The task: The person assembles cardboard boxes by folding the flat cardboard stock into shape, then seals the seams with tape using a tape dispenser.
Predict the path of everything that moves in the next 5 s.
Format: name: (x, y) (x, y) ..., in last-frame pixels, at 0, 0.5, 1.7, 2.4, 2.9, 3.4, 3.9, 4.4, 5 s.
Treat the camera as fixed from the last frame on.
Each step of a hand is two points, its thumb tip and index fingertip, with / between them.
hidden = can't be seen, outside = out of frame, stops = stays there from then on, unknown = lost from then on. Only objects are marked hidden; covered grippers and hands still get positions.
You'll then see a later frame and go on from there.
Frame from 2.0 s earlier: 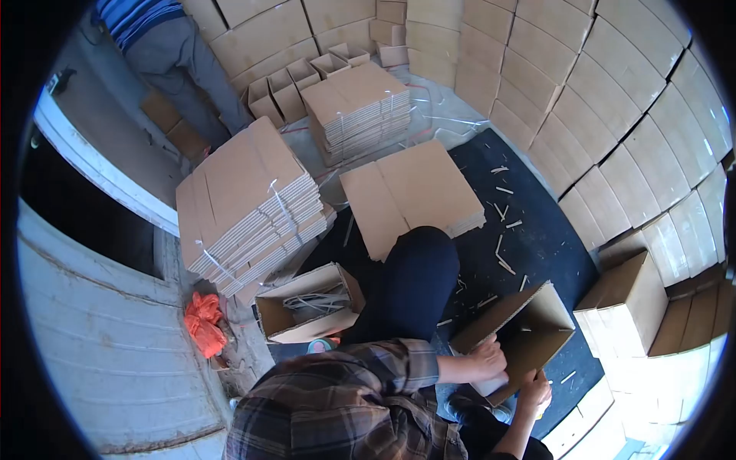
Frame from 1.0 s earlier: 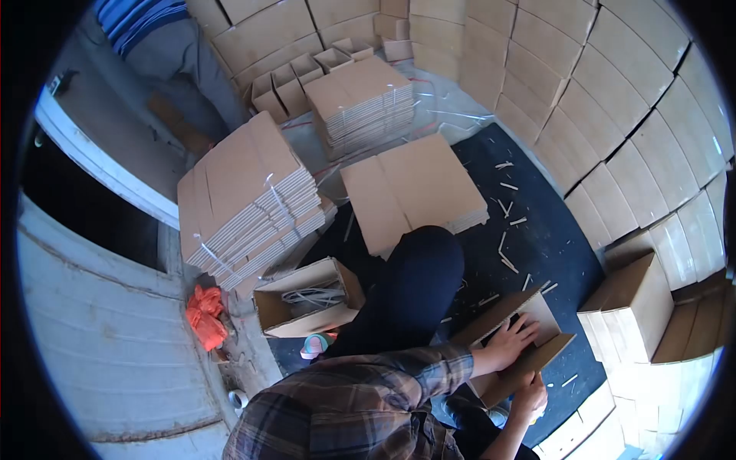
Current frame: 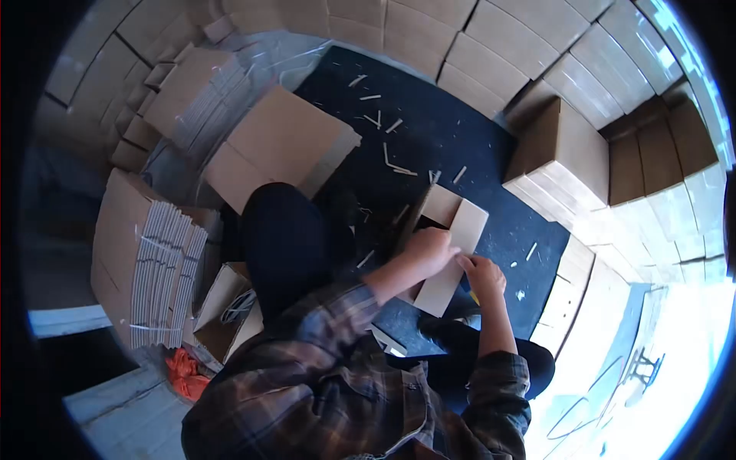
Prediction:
blue and orange tape dispenser: (475, 287) (498, 298) (493, 293) (494, 291) (494, 293) (491, 285) (485, 277) (466, 214) (457, 210)
thin cardboard scrap strip: (436, 177) (436, 177) hidden (496, 157) hidden hidden hidden hidden hidden
left hand: (458, 247)/(446, 245) (426, 234)/(424, 202) (445, 204)/(447, 184) (500, 144)/(497, 147) (424, 244)/(420, 212) (438, 271)/(444, 236) (439, 268)/(445, 239) (442, 269)/(445, 238) (412, 211)/(421, 218)
right hand: (462, 259)/(470, 260) (461, 258)/(466, 263) (461, 257)/(467, 270) (462, 257)/(467, 271) (463, 257)/(466, 263) (460, 258)/(471, 257) (467, 264)/(486, 268) (477, 205)/(487, 210) (464, 192)/(475, 204)

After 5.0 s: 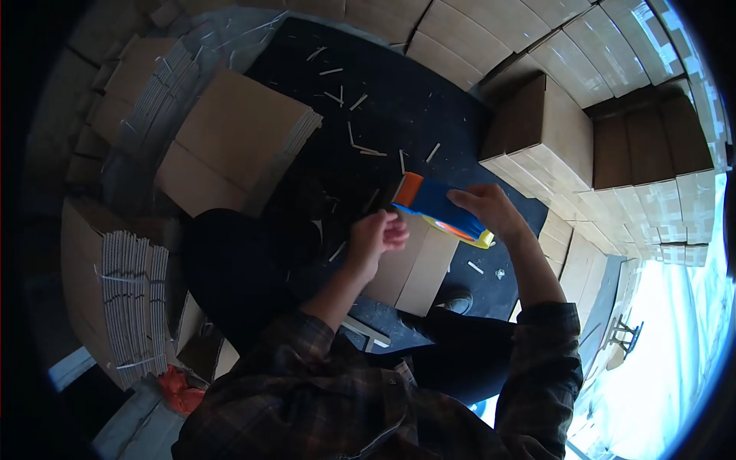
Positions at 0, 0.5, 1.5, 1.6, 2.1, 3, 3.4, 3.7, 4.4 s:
folded cardboard box: (414, 255) (414, 255) (414, 255) (414, 255) (413, 255) (419, 248) (422, 247) (423, 243) (419, 241)
blue and orange tape dispenser: (440, 210) (441, 213) (438, 218) (439, 219) (442, 221) (453, 226) (463, 228) (514, 251) (487, 248)
left hand: (387, 211)/(397, 216) (406, 191)/(405, 195) (391, 197)/(391, 201) (392, 197)/(390, 200) (392, 201)/(402, 192) (427, 292)/(448, 283) stops
right hand: (449, 192)/(460, 201) (444, 199)/(455, 207) (433, 204)/(454, 214) (435, 204)/(454, 213) (438, 201)/(457, 213) (441, 213)/(458, 215) (457, 219)/(467, 222) (521, 246)/(520, 249) (491, 245)/(493, 241)

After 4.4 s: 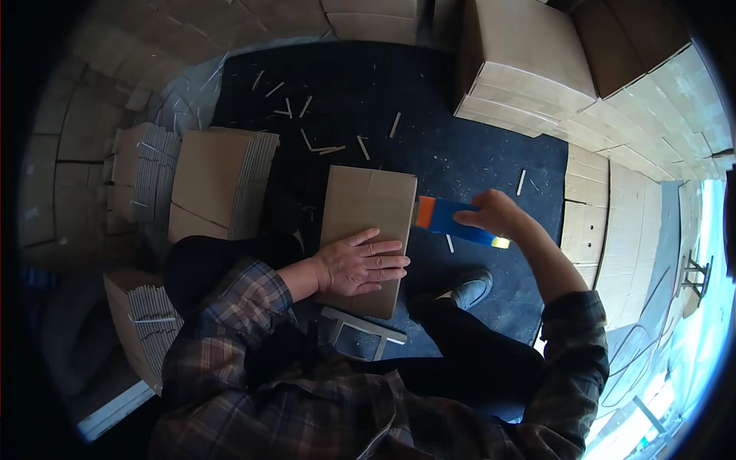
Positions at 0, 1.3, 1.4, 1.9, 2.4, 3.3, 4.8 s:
folded cardboard box: (367, 235) (352, 246) (352, 246) (352, 246) (352, 246) (350, 250) hidden
blue and orange tape dispenser: (458, 222) (395, 326) (390, 329) (365, 322) (366, 306) (375, 296) (442, 287)
left hand: (380, 288)/(403, 275) (319, 278)/(366, 283) (324, 273)/(367, 282) (297, 259)/(303, 264) (294, 247)/(301, 251) (320, 259)/(334, 249) unknown
right hand: (455, 218)/(470, 208) (399, 339)/(430, 311) (396, 342)/(419, 315) (364, 323)/(393, 311) (355, 302)/(389, 299) (368, 287)/(401, 291) (442, 282)/(458, 282)

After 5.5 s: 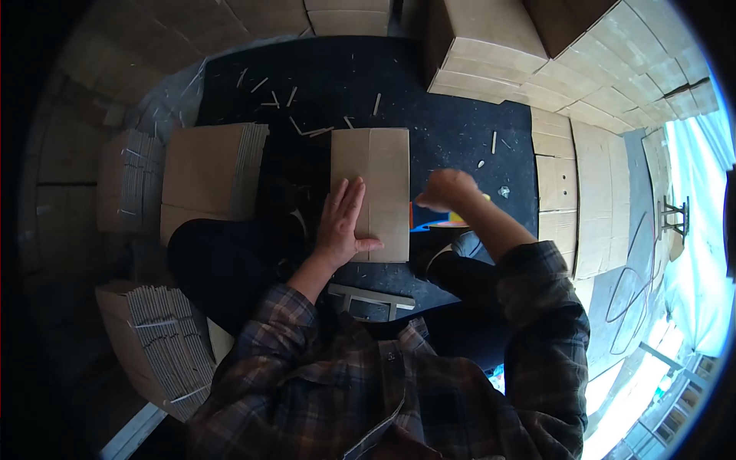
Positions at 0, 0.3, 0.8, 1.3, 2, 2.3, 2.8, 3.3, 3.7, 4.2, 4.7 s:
folded cardboard box: (370, 195) (367, 195) (368, 193) (378, 199) (387, 188) (381, 187) stops
blue and orange tape dispenser: (443, 217) (454, 223) (442, 162) (442, 159) (406, 121) (419, 179) (406, 208) (401, 206) (391, 204) (365, 194) (356, 186)
left hand: (379, 246)/(362, 182) (370, 223)/(328, 178) (315, 150)/(331, 145) (348, 184)/(354, 188) (363, 202)/(390, 207) (358, 191)/(382, 202) (349, 182)/(373, 191) (347, 180)/(370, 179) (310, 169)/(318, 171) (299, 162)/(303, 167) (307, 163)/(310, 169)
right hand: (422, 200)/(435, 198) (410, 214)/(420, 216) (414, 148)/(429, 159) (409, 150)/(430, 156) (404, 116)/(425, 112) (430, 166)/(445, 173) (413, 197)/(425, 197) (409, 196)/(421, 196) (396, 196)/(411, 199) (361, 183)/(389, 190) (340, 170)/(376, 175)

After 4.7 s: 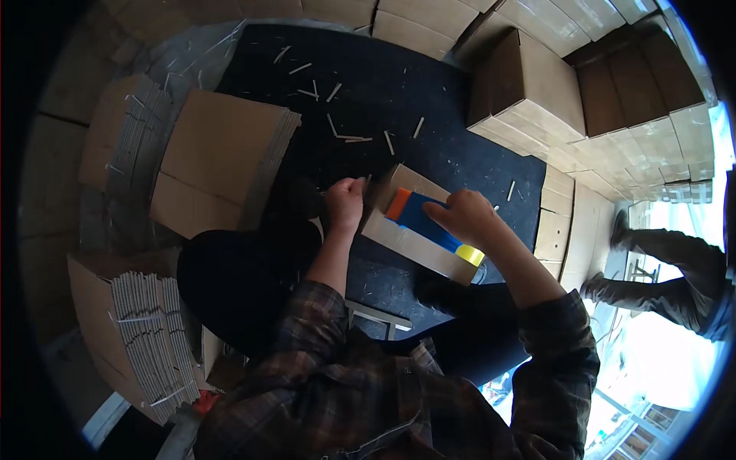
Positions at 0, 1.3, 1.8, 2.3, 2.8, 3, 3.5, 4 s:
folded cardboard box: (422, 224) (434, 227) (437, 230) (438, 232) (441, 233) (442, 233) (427, 231) (427, 227)
blue and orange tape dispenser: (431, 224) (498, 261) (515, 273) (515, 274) (527, 283) (505, 270) (501, 270) (528, 256)
left hand: (362, 178)/(362, 184) (397, 187)/(389, 173) (401, 187)/(388, 166) (487, 246)/(499, 223) unknown
right hand: (424, 207)/(448, 217) (503, 261)/(509, 258) (520, 272)/(522, 269) (520, 271)/(521, 267) (533, 282)/(532, 281) (507, 267)/(510, 269) (472, 258)/(473, 254) (499, 247)/(511, 215)

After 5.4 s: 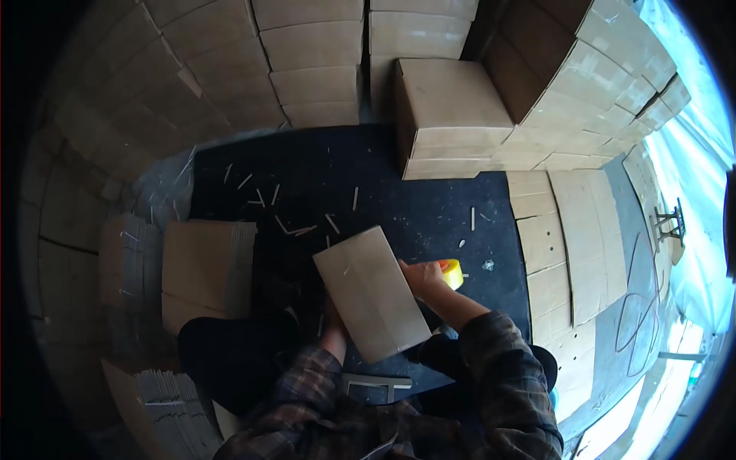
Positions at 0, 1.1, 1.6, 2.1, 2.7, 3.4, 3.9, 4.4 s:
folded cardboard box: (371, 294) (452, 68) (463, 68) (450, 64) (472, 78) stops
blue and orange tape dispenser: (447, 274) (459, 213) (475, 253) (489, 290) (517, 246) (473, 276) (456, 286) (455, 282)
flat cardboard box blank: (197, 273) (197, 273) (197, 273) (197, 273) (197, 273) (207, 283) (188, 273) (282, 203)
left hand: (324, 283)/(341, 273) (457, 137)/(473, 73) (459, 107)/(457, 66) (438, 94)/(441, 57) (372, 196)/(384, 167) (212, 329)/(200, 336) (170, 303)/(176, 296) (282, 250)/(287, 249)
right hand: (406, 278)/(401, 263) (440, 196)/(451, 181) unknown

